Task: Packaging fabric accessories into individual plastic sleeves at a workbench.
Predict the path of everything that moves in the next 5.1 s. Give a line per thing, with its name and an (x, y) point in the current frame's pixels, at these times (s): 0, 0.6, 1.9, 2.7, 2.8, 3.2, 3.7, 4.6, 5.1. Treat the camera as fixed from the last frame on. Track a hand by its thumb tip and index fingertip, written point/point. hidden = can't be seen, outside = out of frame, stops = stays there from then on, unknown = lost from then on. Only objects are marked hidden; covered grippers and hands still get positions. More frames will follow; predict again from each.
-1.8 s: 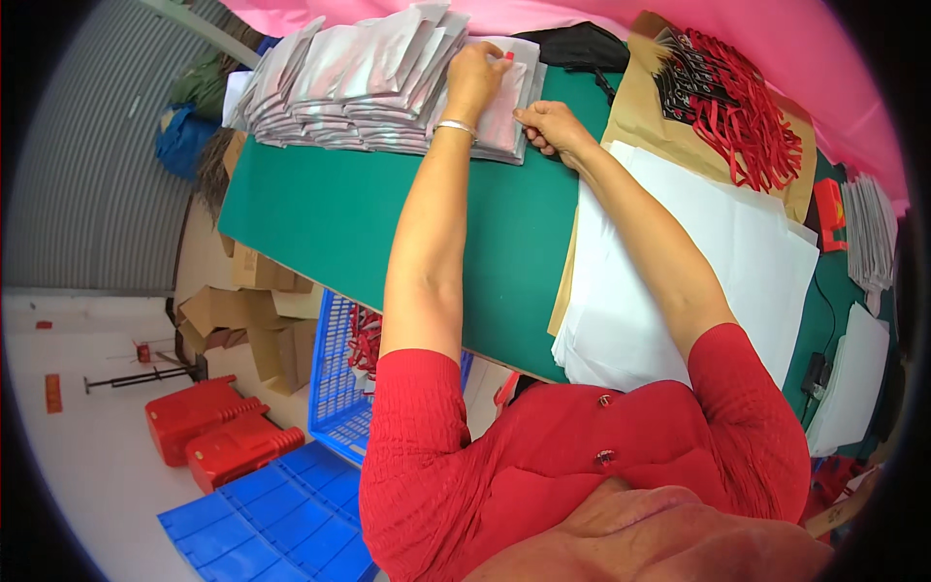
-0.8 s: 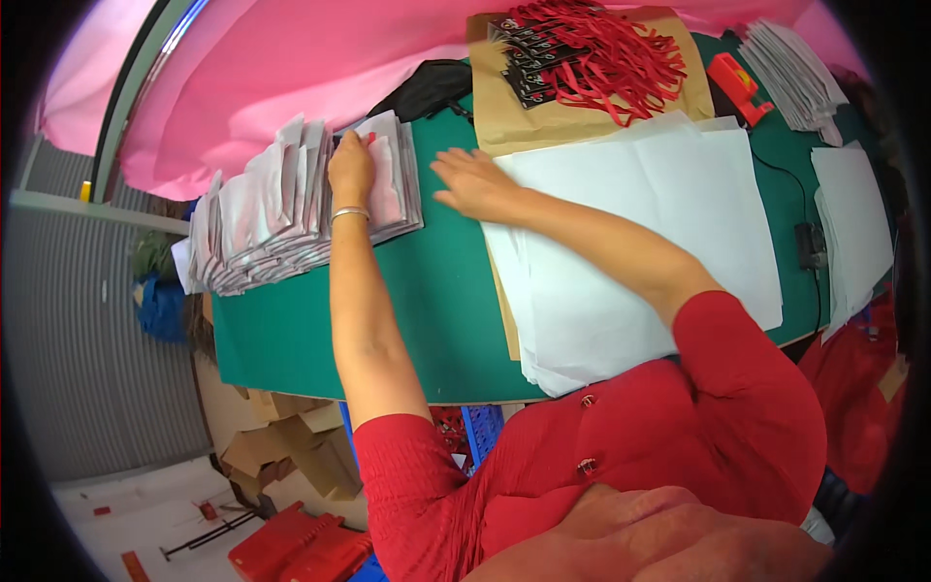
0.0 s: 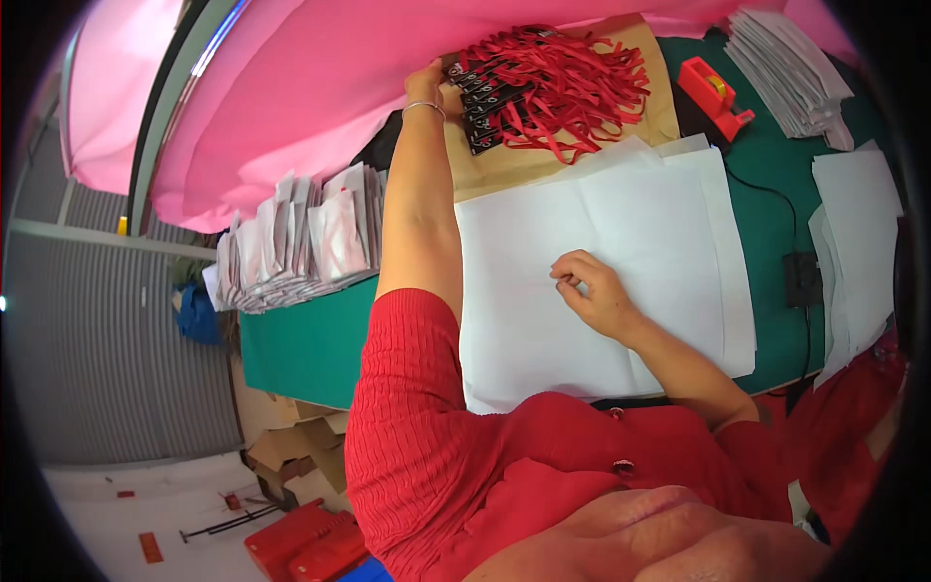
black card with red ribbon bows: (516, 76) (474, 42) (720, 221) (567, 279) (566, 282) (563, 281) (557, 283) (551, 287) (545, 293)
white tissue paper sheet: (596, 274) (596, 274) (596, 274) (596, 274) (596, 274) (596, 274) (596, 274) (589, 293) (588, 288)
left hand: (431, 53)/(432, 56) (415, 3)/(409, 13) (410, 188)/(405, 180) (484, 304)/(481, 300) (481, 303)/(479, 301) (495, 295)/(492, 303) (491, 295)/(486, 303) (494, 321)/(493, 316) (491, 334)/(488, 326)
right hand: (566, 284)/(558, 277) (600, 221)/(600, 186) unknown

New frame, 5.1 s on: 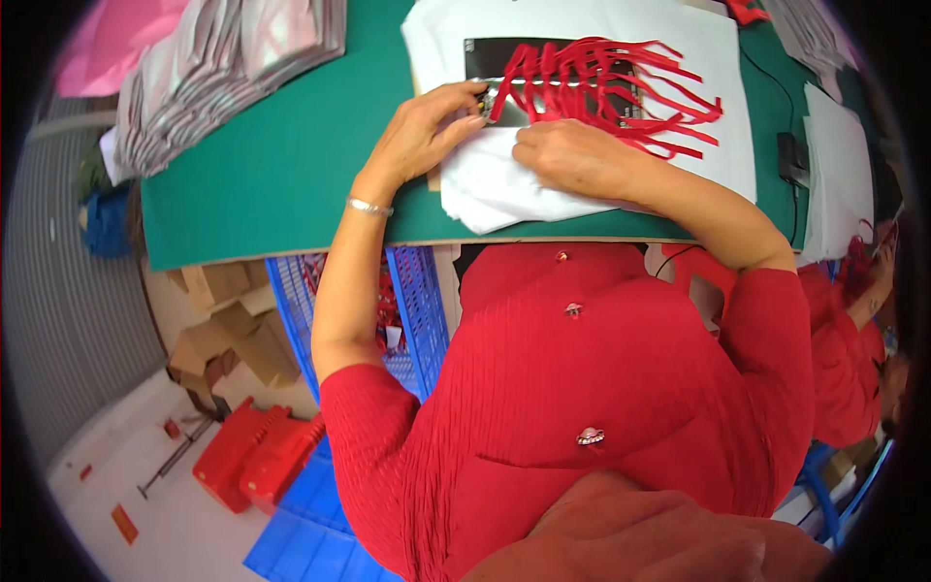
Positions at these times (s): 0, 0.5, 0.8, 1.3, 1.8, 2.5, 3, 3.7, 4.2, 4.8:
white tissue paper sheet: (589, 99) (589, 98) (585, 97) (586, 95) (585, 97) (576, 99) (584, 94) (589, 88) (573, 83) (576, 86)
left hand: (483, 120)/(475, 115) (481, 117)/(480, 111) (489, 134)/(485, 111) (509, 135)/(498, 109) (499, 129)/(495, 116) (474, 103)/(465, 100) (468, 92)/(457, 80) (461, 86)/(450, 71) (473, 87)/(463, 88) (488, 90)/(480, 84)
right hand: (545, 170)/(542, 156) (551, 140)/(551, 141) (552, 140)/(550, 142) (548, 143)/(548, 144) (546, 142)/(548, 143) (679, 129)/(680, 126) (699, 96)/(710, 109) (569, 88)/(542, 51) (566, 92)/(551, 49) (573, 98)/(559, 59)

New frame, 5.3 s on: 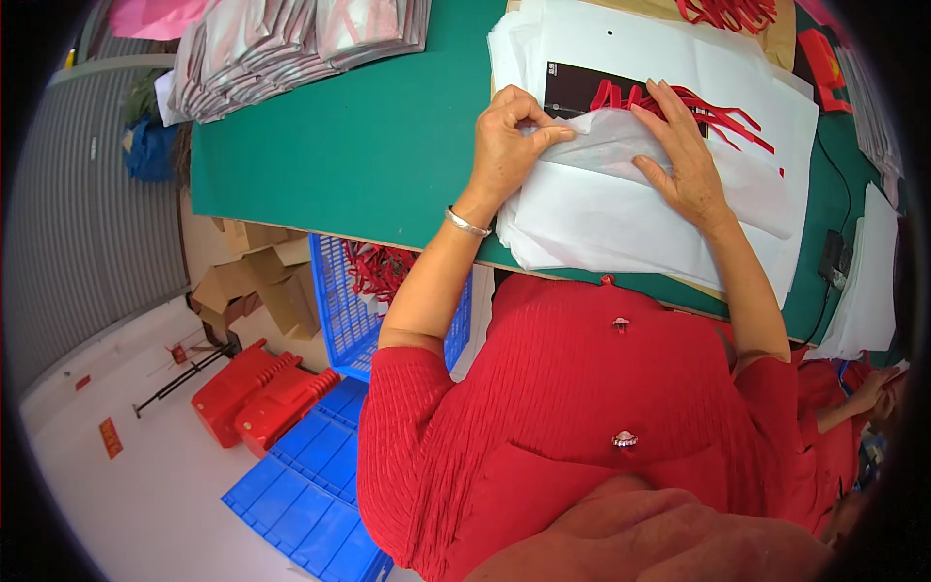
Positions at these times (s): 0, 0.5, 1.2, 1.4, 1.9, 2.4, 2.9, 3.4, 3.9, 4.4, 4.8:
white tissue paper sheet: (647, 140) (650, 143) (660, 146) (661, 143) (661, 155) (672, 153) (661, 143) (648, 131) (651, 131) (675, 134) (675, 133)
white tissue paper sheet: (640, 151) (643, 153) (654, 155) (655, 153) (652, 208) stops
left hand: (569, 129)/(553, 129) (565, 133)/(543, 130) (576, 145)/(547, 130) (567, 141)/(549, 128) (561, 115)/(544, 121) (560, 112)/(541, 119) (563, 106)/(553, 112) (536, 161)/(547, 162) (572, 35)/(567, 39) (572, 122)/(569, 122) (565, 121)/(571, 121)
right hand: (640, 152)/(636, 105) (638, 151)/(635, 102) (608, 139)/(590, 124) (594, 132)/(587, 127) (566, 232)/(565, 225) (758, 251)/(763, 251) (651, 165)/(626, 136) (642, 157)/(618, 123) (639, 168)/(619, 128) (641, 169)/(631, 127) (738, 186)/(745, 175)

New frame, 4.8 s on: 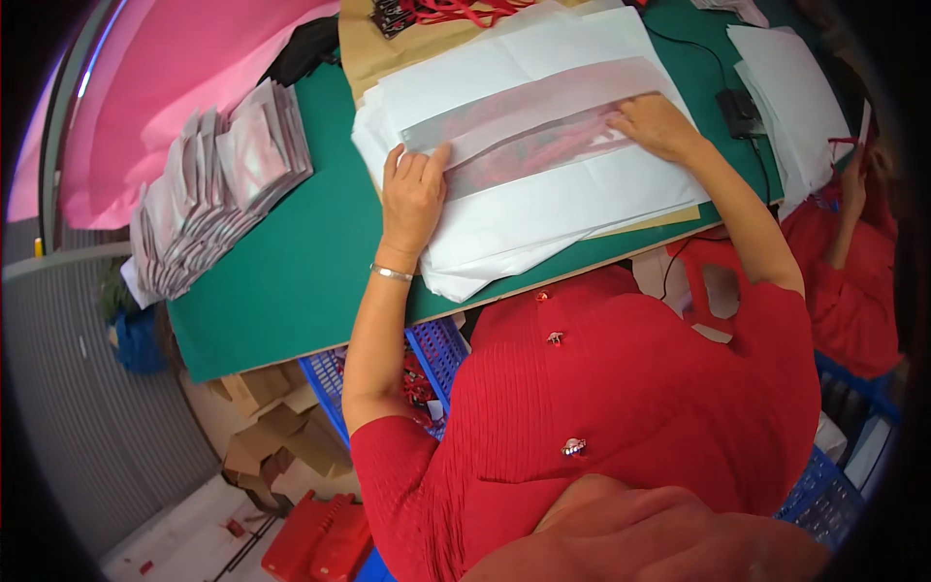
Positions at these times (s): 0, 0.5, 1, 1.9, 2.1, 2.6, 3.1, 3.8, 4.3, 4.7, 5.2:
small piece of clear tape: hidden hidden hidden hidden hidden (656, 3) (594, 30) (441, 173) (447, 178) (439, 177) (439, 177)
left hand: (441, 171)/(443, 168) (445, 172)/(444, 173) (465, 200)/(448, 171) unknown
right hand: (615, 128)/(618, 115) (537, 127)/(523, 83) (679, 1)/(676, 1) outside outside (658, 4)/(660, 3) (631, 34)/(607, 26) (472, 174)/(450, 169) (476, 185)/(449, 158) (494, 158)/(466, 134) (637, 163)/(616, 160)

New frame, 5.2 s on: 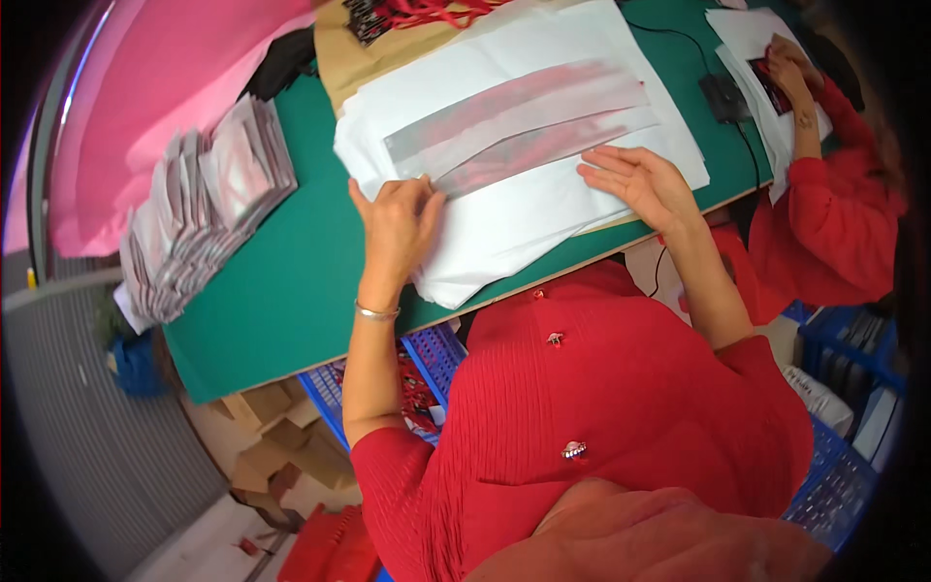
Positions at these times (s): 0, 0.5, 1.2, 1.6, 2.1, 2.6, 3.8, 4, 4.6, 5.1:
black card with red ribbon bows: (484, 140) (484, 140) (484, 140) (474, 146) (466, 152) (480, 142) (233, 157) (240, 164) (233, 168) (233, 168)
white tissue paper sheet: (521, 128) (526, 123) (520, 132) (483, 141) (463, 154) (478, 143) (230, 161) stops
white tissue paper sheet: (541, 194) (541, 194) (541, 194) (541, 194) (541, 194) (541, 194) (541, 194) (541, 194) (541, 194) (512, 138)
left hand: (445, 201)/(435, 194) (441, 195)/(428, 196) (563, 170)/(558, 126) (579, 194)/(555, 146) (511, 148)/(492, 117) (516, 156)/(468, 110) (356, 253)/(311, 249) (357, 254)/(317, 249) (358, 232)/(332, 216) (380, 203)/(375, 195)
right hand: (625, 156)/(603, 154) (613, 105)/(603, 97) (612, 97)/(602, 91) (531, 130)/(526, 124) (476, 186)/(459, 129) (518, 106)/(505, 79) (263, 130)/(271, 131) (266, 141)/(279, 140) (345, 132)/(360, 120) (496, 198)/(491, 193)

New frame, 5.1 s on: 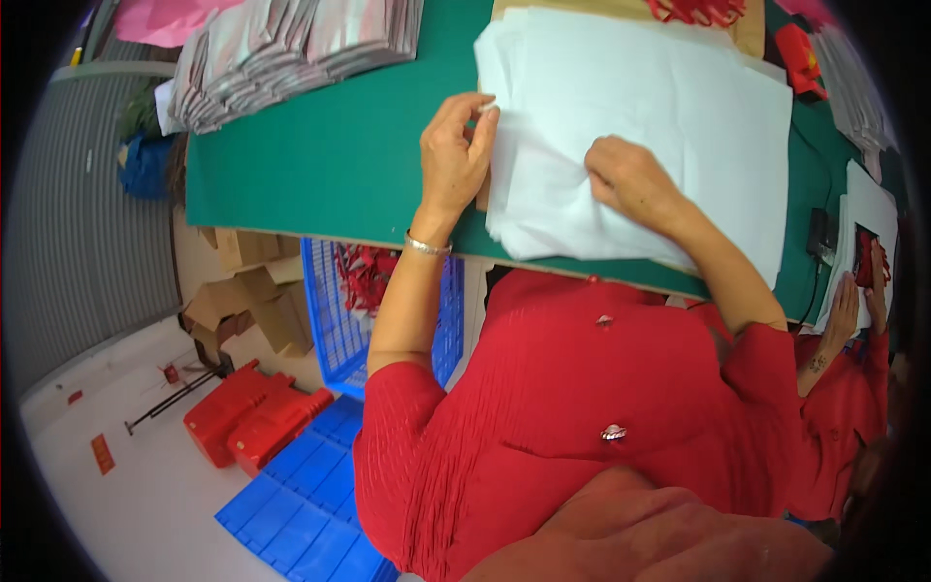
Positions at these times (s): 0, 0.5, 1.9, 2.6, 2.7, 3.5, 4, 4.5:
black card with red ribbon bows: hidden outside outside outside outside (755, 36) (831, 107) (609, 122)
left hand: (493, 122)/(491, 111) outside outside unknown
right hand: (597, 181)/(596, 173) (589, 179)/(588, 176) (591, 163)/(586, 161) outside outside (727, 76)/outside unknown

